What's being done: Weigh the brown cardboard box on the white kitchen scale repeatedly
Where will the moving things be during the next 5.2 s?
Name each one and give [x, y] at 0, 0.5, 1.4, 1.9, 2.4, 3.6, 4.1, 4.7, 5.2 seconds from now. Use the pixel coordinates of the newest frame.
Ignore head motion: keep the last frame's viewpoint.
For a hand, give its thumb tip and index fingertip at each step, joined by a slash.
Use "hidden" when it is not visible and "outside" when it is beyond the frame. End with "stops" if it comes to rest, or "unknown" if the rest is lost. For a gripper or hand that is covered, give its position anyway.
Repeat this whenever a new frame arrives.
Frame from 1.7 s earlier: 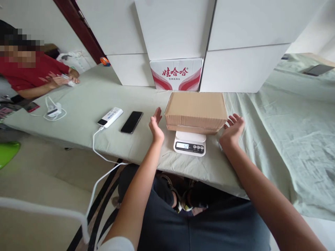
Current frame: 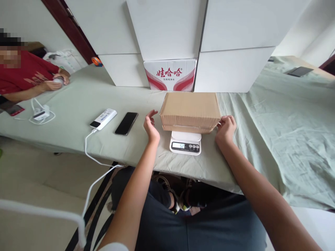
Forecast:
brown cardboard box: [190, 112] [190, 112] [190, 112] [190, 112] [188, 112] [191, 98] stops
left hand: [144, 114]/[154, 110] [155, 113]/[158, 117] [157, 114]/[155, 123] [157, 114]/[155, 123] [158, 114]/[154, 123] [165, 100]/[171, 107] [164, 100]/[170, 108] [153, 101]/[156, 98] [151, 101]/[155, 97]
right hand: [224, 115]/[224, 121] [220, 118]/[221, 122] [217, 120]/[218, 125] unknown

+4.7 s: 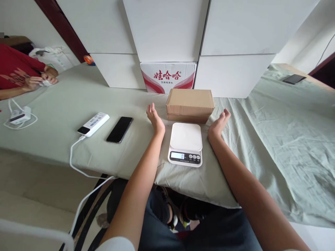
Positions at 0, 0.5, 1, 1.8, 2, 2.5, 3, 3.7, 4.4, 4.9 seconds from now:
brown cardboard box: [190, 105] [190, 105] [189, 105] [195, 113] [194, 116] [195, 119] [195, 120] [194, 121] [198, 103] [195, 107]
left hand: [150, 106]/[153, 102] [148, 106]/[152, 101] [156, 105]/[165, 101] [148, 109]/[161, 114] [144, 109]/[159, 117] [141, 111]/[156, 123] [137, 110]/[152, 118] [149, 105]/[154, 119] [159, 106]/[167, 108] [166, 107]/[173, 109]
right hand: [224, 113]/[222, 110] [223, 113]/[222, 106] [216, 111]/[211, 105] [226, 126]/[216, 114] [223, 130]/[216, 119] [232, 133]/[220, 125] [243, 132]/[225, 126] [238, 131]/[224, 127] [235, 115]/[221, 111] [221, 111]/[214, 110]

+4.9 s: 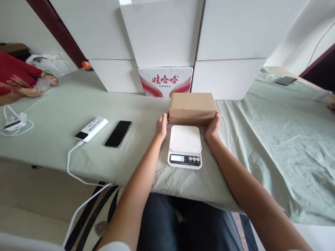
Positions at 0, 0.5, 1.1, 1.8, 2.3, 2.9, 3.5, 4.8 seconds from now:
brown cardboard box: [192, 109] [189, 108] [189, 109] [189, 109] [190, 109] [190, 109] [190, 107] [191, 122]
right hand: [218, 112]/[211, 111] [214, 113]/[210, 113] [216, 113]/[212, 111] [216, 113]/[211, 113] [214, 113]/[210, 112] [213, 113]/[209, 113] [209, 113]/[206, 111] [212, 141]/[215, 126]

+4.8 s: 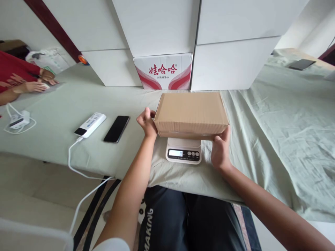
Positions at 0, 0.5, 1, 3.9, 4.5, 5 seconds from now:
brown cardboard box: [191, 116] [191, 117] [190, 116] [187, 101] stops
left hand: [145, 104]/[155, 116] [142, 104]/[153, 117] [134, 107]/[139, 117] unknown
right hand: [212, 136]/[216, 120] [232, 133]/[220, 121] [239, 121]/[230, 120] [213, 104]/[207, 102] [213, 104]/[207, 102] [214, 104]/[211, 100]

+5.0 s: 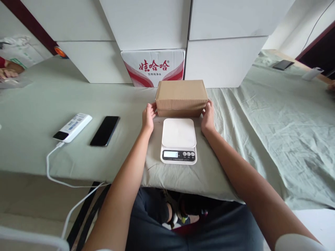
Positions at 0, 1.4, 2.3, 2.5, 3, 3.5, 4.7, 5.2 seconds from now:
brown cardboard box: [182, 98] [193, 106] [186, 115] [185, 117] stops
left hand: [146, 99]/[157, 103] [144, 107]/[155, 103] [138, 122]/[148, 122] [136, 121]/[147, 123] [121, 120]/[127, 111] [123, 116]/[132, 109] [136, 115]/[140, 120] [137, 113]/[140, 125]
right hand: [208, 102]/[204, 98] [216, 127]/[218, 108] [216, 133]/[216, 115] [220, 134]/[217, 117] [256, 118]/[241, 111] [224, 116]/[222, 118] [222, 112]/[222, 120] [222, 111]/[222, 121]

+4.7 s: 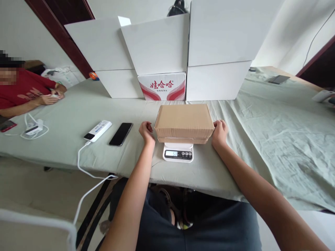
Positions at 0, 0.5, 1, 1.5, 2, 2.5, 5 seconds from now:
brown cardboard box: [184, 123] [184, 123] [184, 123] [184, 123] [184, 123] [184, 123] [183, 110]
right hand: [215, 120]/[216, 127] [215, 119]/[216, 128] [213, 120]/[216, 129] [212, 121]/[216, 129] [212, 120]/[216, 129] [212, 119]/[215, 128] [205, 114]/[200, 115]

